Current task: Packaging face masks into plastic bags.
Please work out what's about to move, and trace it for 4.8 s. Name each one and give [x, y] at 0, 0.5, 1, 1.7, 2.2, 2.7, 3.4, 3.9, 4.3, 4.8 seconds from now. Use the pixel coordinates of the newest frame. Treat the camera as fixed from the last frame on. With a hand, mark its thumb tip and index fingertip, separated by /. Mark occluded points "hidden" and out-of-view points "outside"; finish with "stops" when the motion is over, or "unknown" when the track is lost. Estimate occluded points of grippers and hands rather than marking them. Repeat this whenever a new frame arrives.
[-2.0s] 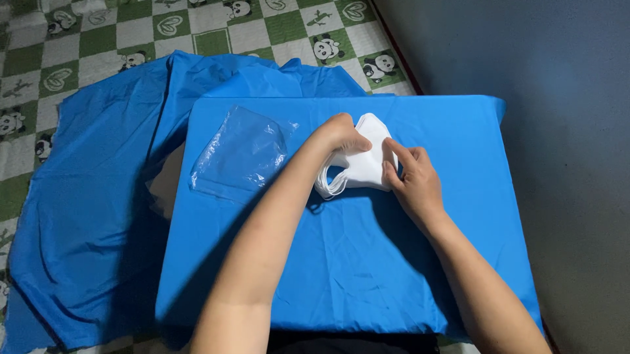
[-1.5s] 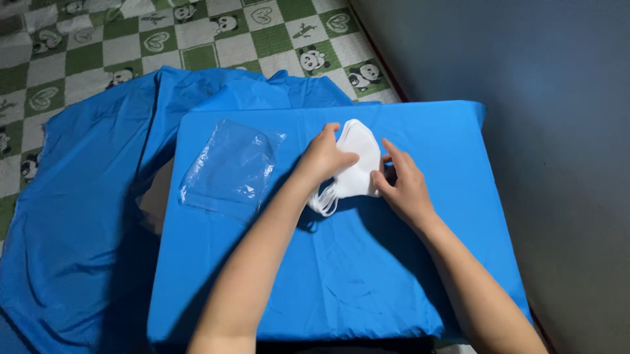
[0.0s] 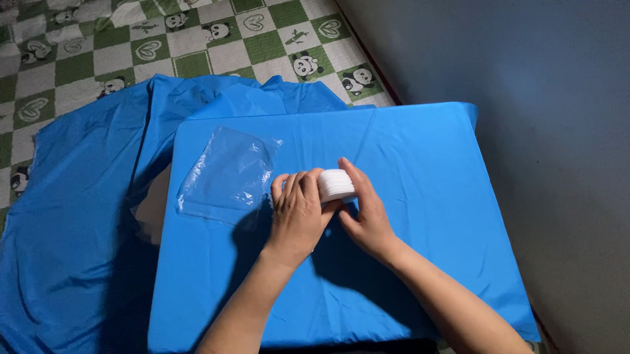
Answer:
stack of white face masks: [327, 190] [328, 191] [328, 192] [327, 192] [325, 191] [314, 192] [325, 190] stops
left hand: [344, 204]/[320, 173] [338, 205]/[323, 176] [342, 201]/[324, 178] [347, 204]/[323, 178] [344, 204]/[316, 177] [319, 201]/[297, 172] [344, 199]/[321, 180] [343, 196]/[321, 178] [343, 198]/[319, 180] [337, 199]/[315, 175]
right hand: [345, 207]/[345, 161] [344, 207]/[345, 164] [344, 210]/[346, 163] [347, 209]/[353, 160] [355, 209]/[361, 158] [375, 198]/[383, 146] [361, 187]/[345, 164] [357, 189]/[345, 163] [362, 185]/[347, 159] [335, 203]/[334, 175]

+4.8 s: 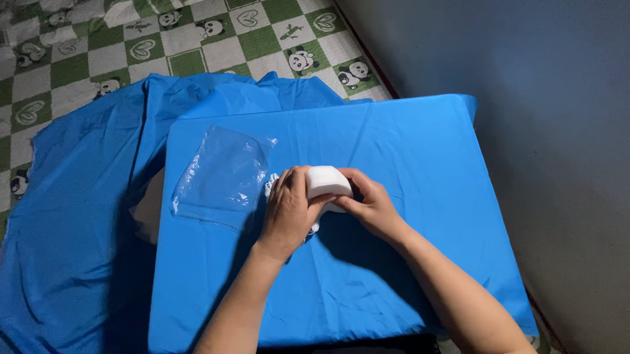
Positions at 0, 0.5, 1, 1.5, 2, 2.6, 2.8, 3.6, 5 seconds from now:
stack of white face masks: [322, 189] [325, 200] [318, 210] [319, 212] [319, 217] [312, 226] [310, 221] [310, 217] [301, 201]
clear plastic bag: [222, 177] [222, 177] [222, 177] [244, 162] [258, 141] [295, 159] [305, 157] [311, 156] [298, 158]
left hand: [334, 197]/[312, 173] [292, 236]/[287, 204] [276, 242]/[258, 209] [233, 193]/[233, 167] [249, 172]/[245, 151] [278, 172]/[279, 177] [292, 182]/[290, 181] [306, 183]/[304, 179] [298, 181]/[297, 183]
right hand: [332, 201]/[331, 172] [345, 198]/[343, 179] [335, 208]/[335, 196] [337, 210]/[337, 196] [338, 212]/[335, 197] [334, 221]/[328, 198] [331, 217]/[325, 174] [325, 206]/[316, 187] [328, 194]/[300, 179]

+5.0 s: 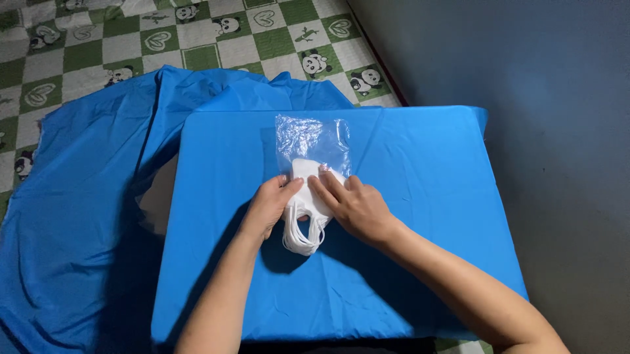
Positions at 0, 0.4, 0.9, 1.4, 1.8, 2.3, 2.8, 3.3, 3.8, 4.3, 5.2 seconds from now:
stack of white face masks: [311, 199] [312, 194] [313, 166] [308, 140] [302, 137] [300, 143] [303, 147] [306, 146] [306, 145] [306, 145] [314, 151]
clear plastic bag: [313, 154] [311, 154] [304, 147] [304, 146] [299, 145] [300, 151] [304, 156] [305, 156] [303, 156] [302, 157] [312, 161]
left hand: [310, 178]/[308, 180] [289, 179]/[294, 178] [290, 178]/[287, 159] [295, 186]/[276, 139] [301, 196]/[300, 141] [283, 200]/[283, 148] [303, 208]/[308, 182] [304, 198]/[281, 163] [299, 175]/[295, 142] [296, 157]/[300, 144] [308, 187]/[296, 139]
right hand: [338, 193]/[312, 177] [337, 187]/[300, 172] [308, 165]/[303, 144] [309, 156]/[285, 133] [304, 150]/[308, 120] [325, 179]/[302, 152] [325, 187]/[312, 156] [323, 189]/[317, 156] [322, 186]/[311, 166] [318, 180]/[314, 150] [325, 191]/[317, 158]

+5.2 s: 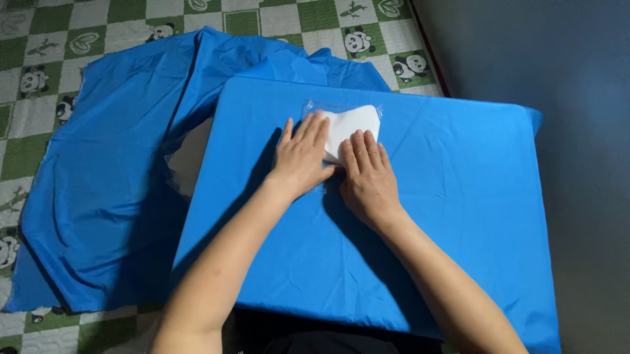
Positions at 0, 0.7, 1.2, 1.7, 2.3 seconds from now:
left hand: [331, 170]/[326, 120] [317, 172]/[309, 125] [314, 166]/[309, 136] [321, 170]/[332, 148] [319, 177]/[314, 171]
right hand: [348, 177]/[345, 142] [348, 164]/[346, 141] [313, 207]/[307, 191] [357, 208]/[342, 190] [379, 200]/[363, 186]

